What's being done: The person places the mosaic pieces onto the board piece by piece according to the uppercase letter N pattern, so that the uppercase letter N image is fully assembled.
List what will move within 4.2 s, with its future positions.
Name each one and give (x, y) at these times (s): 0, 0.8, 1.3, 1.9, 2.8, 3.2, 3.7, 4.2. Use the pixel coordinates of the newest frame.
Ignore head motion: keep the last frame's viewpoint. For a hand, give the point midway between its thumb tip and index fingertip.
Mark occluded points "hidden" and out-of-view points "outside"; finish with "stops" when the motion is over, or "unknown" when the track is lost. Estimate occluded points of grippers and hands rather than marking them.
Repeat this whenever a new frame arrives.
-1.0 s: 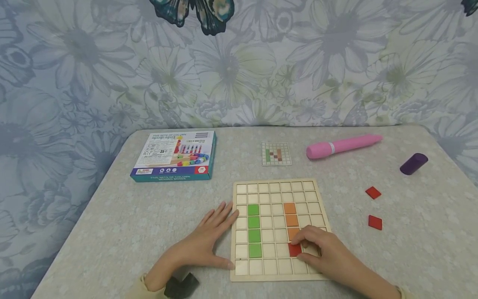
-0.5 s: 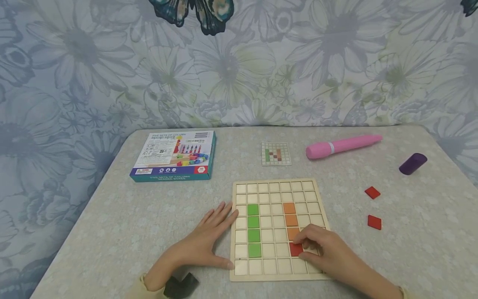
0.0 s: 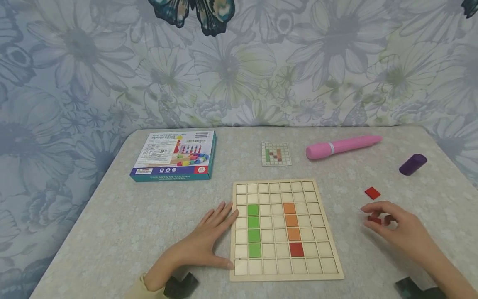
red square mosaic tile: (374, 221) (351, 211) (288, 225) (281, 235) stops
red square mosaic tile: (373, 193) (373, 193) (373, 193) (373, 193) (373, 193) (372, 194) (363, 193) (308, 190)
right hand: (356, 219) (342, 211) (279, 227) (273, 234) (345, 193) (365, 193) (356, 193) (302, 190)

